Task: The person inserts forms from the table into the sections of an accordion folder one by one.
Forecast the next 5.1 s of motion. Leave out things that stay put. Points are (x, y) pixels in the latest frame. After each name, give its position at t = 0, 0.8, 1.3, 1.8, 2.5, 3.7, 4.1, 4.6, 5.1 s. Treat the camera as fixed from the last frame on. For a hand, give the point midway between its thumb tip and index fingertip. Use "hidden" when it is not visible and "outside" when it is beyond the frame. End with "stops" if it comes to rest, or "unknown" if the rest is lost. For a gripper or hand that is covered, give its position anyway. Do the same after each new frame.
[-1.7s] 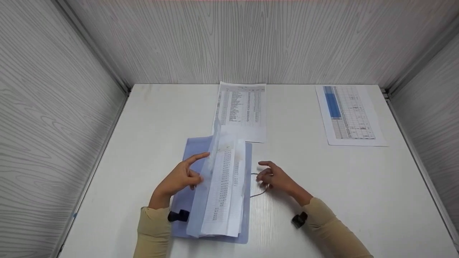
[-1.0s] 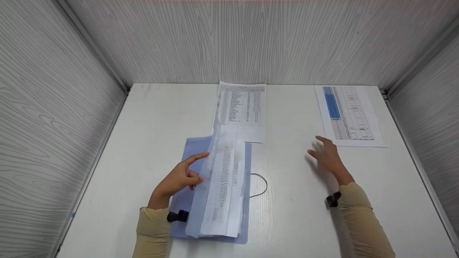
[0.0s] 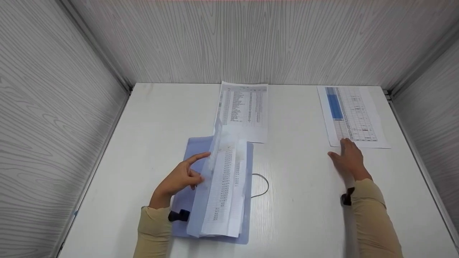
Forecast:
spreadsheet form with blue header: (353, 116) (349, 123) (345, 132) (333, 141) (332, 141) (331, 142) (329, 147) (329, 149) (331, 151)
right hand: (332, 142) (325, 150) (319, 161) (311, 173) (327, 155) (343, 149) (343, 152) (347, 153) (349, 152)

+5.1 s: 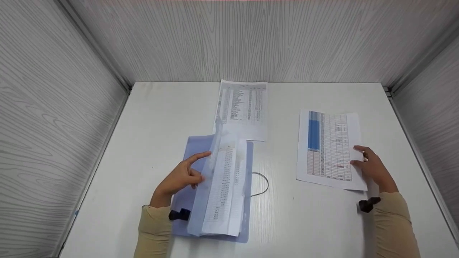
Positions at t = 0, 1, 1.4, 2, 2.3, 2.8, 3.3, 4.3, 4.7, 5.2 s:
spreadsheet form with blue header: (331, 149) (328, 144) (316, 143) (296, 139) (288, 140) (289, 140) (289, 140) (282, 159) (280, 165) (282, 171)
blue accordion folder: (214, 185) (214, 185) (212, 184) (211, 183) (212, 183) (223, 179) (230, 167) stops
left hand: (204, 163) (201, 162) (198, 161) (195, 159) (195, 159) (207, 156) (216, 143) stops
right hand: (349, 150) (349, 145) (338, 143) (317, 140) (308, 141) (308, 141) (307, 141) (300, 158) (299, 164) (300, 167)

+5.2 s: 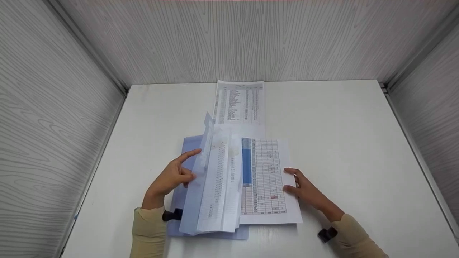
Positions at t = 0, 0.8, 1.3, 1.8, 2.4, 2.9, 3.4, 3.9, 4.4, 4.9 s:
spreadsheet form with blue header: (263, 180) (264, 178) (263, 178) (261, 181) (261, 185) (252, 186) (243, 186) stops
right hand: (280, 174) (282, 160) (282, 163) (280, 165) (280, 168) (272, 168) (260, 168) (252, 166) (257, 166) (247, 166)

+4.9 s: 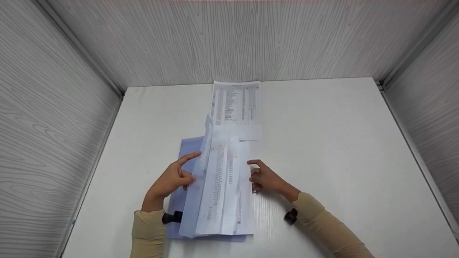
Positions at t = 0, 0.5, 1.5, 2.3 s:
right hand: (245, 167) (238, 168) (254, 145) (255, 134)

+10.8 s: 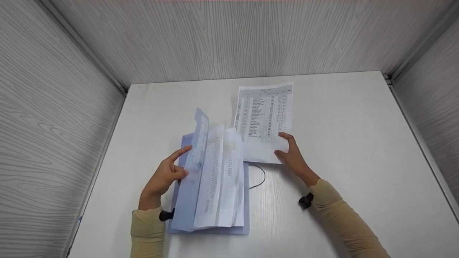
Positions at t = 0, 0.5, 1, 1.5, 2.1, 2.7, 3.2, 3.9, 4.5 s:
form with grey printed list: (263, 124) (263, 124) (259, 139) (258, 152) (258, 154) (259, 155) (259, 155) (261, 161) (256, 173)
blue accordion folder: (210, 180) (212, 170) stops
left hand: (187, 158) (191, 146) stops
right hand: (274, 138) (275, 138) (273, 150) (270, 164) (273, 167) (278, 154) (277, 140) (276, 146) (272, 156)

